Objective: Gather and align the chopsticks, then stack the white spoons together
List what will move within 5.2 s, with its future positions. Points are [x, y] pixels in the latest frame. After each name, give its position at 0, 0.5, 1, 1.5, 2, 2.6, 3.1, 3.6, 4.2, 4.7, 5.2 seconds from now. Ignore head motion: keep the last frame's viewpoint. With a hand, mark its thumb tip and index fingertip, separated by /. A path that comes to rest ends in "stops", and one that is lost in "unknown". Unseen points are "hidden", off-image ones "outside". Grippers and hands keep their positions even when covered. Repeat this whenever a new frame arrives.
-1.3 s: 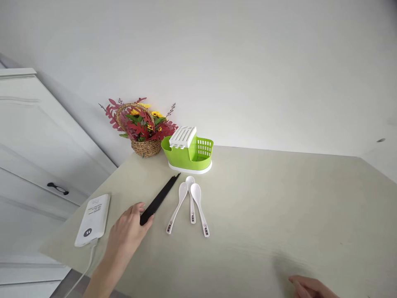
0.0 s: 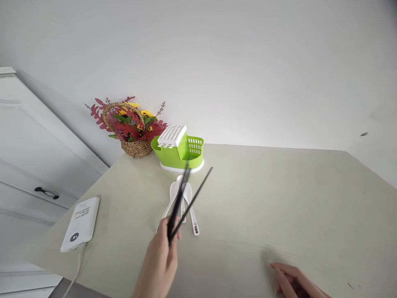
bunch of black chopsticks: [181, 207] [235, 225] [234, 229] [233, 230] [232, 231] [230, 233] [228, 240] stops
left hand: [175, 232]/[178, 223] [220, 249]/[225, 240] [228, 249]/[230, 240] [225, 254]/[230, 232] [225, 256]/[230, 232] [226, 258]/[227, 230] [206, 241]/[201, 223] [193, 230]/[186, 206] [193, 236]/[188, 210] [190, 223]/[171, 200] [196, 214]/[180, 195]

